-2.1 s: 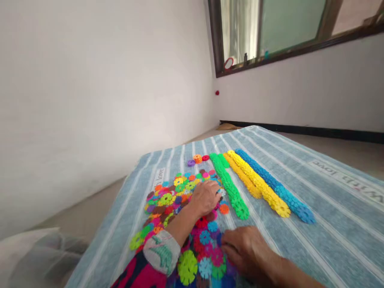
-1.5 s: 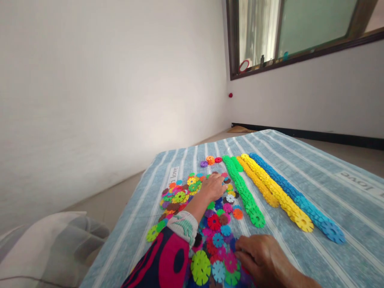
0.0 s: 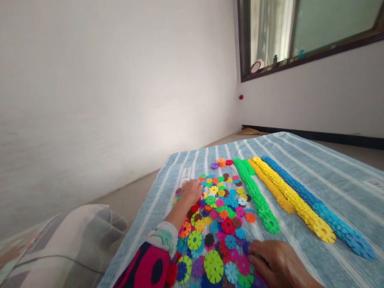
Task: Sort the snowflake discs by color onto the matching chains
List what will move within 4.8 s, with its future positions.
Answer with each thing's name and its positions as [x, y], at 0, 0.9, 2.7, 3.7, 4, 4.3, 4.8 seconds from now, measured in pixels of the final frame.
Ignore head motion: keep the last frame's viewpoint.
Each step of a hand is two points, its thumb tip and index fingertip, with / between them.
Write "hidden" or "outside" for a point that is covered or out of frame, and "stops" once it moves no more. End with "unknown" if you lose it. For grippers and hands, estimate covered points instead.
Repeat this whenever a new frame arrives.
left hand: [200, 186]/[200, 188] [210, 220]/[208, 208] [208, 191]/[214, 185] [211, 193]/[215, 188] [210, 194]/[213, 189] [207, 188]/[207, 187] [235, 221]/[231, 223]
right hand: [251, 257]/[256, 267] [251, 258]/[256, 270] [251, 255]/[256, 268] [251, 254]/[257, 269] [251, 255]/[256, 268] [251, 254]/[256, 268] [251, 233]/[246, 220]

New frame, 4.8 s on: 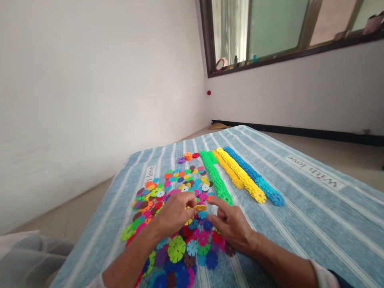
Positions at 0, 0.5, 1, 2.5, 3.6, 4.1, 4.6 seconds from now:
yellow snowflake disc: [200, 208] [206, 220] [204, 221] [254, 199] hidden [264, 206] [264, 206]
left hand: [196, 210]/[192, 213] [196, 212]/[193, 214] [203, 207]/[204, 203] [207, 218]/[208, 211] [138, 199]/[140, 196] [130, 212]/[134, 209] [134, 211]/[139, 207]
right hand: [209, 216]/[206, 207] [205, 217]/[209, 223] [204, 219]/[209, 220] [256, 198]/[260, 200] [242, 220]/[247, 229] [229, 233]/[233, 245] [228, 228]/[232, 238]

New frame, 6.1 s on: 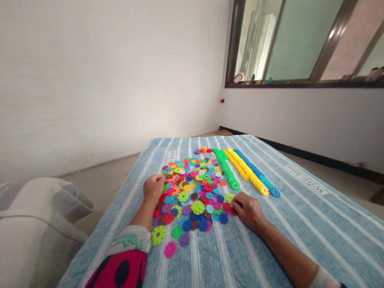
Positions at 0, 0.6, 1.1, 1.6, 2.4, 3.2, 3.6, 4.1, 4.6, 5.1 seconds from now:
right hand: [234, 203]/[235, 210] [236, 205]/[236, 213] [232, 200]/[233, 209] [217, 192]/[219, 193] [221, 201]/[223, 203] [216, 194]/[217, 193] [218, 194]/[218, 195] [212, 199]/[207, 198] [213, 201]/[207, 200] [215, 201]/[213, 201]

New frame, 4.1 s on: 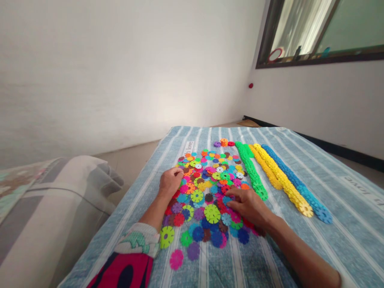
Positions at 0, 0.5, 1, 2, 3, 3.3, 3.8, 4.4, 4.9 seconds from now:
right hand: [229, 203]/[224, 200] [230, 205]/[223, 202] [233, 206]/[231, 205] [220, 190]/[213, 187] [223, 188]/[215, 183] [229, 209]/[227, 214] [215, 215]/[219, 215] [239, 200]/[242, 206] [237, 201]/[238, 207]

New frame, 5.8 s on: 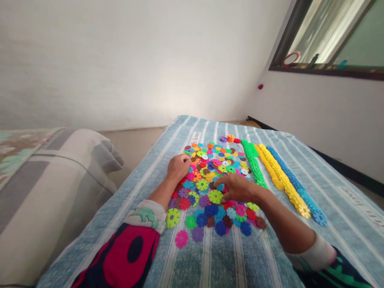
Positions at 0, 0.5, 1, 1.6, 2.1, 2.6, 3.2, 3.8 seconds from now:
light blue snowflake disc: [220, 186] [220, 186] [220, 186] [218, 181] [218, 180] [220, 182] [220, 180] [214, 176]
right hand: [224, 201]/[212, 189] [220, 190]/[216, 176] [221, 188]/[217, 179] [221, 184]/[218, 179] [222, 182]/[220, 180] [222, 184]/[224, 183] [221, 183]/[226, 185] [218, 181]/[219, 181]

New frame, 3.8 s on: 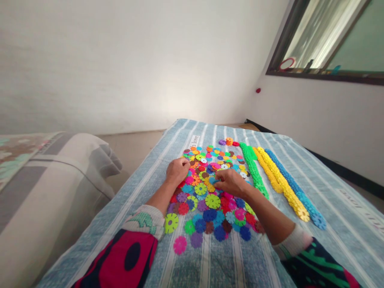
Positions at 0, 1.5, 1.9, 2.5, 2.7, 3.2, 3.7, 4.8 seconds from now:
light blue snowflake disc: [213, 180] [220, 180] [227, 189] [210, 194] [201, 193] [205, 185] [199, 189] [219, 190]
right hand: [217, 185]/[218, 185] [225, 183]/[227, 182] [232, 193]/[235, 190] [215, 196]/[216, 196] [207, 193]/[206, 193] [210, 186]/[211, 187] [204, 191]/[201, 186] [226, 192]/[222, 192]

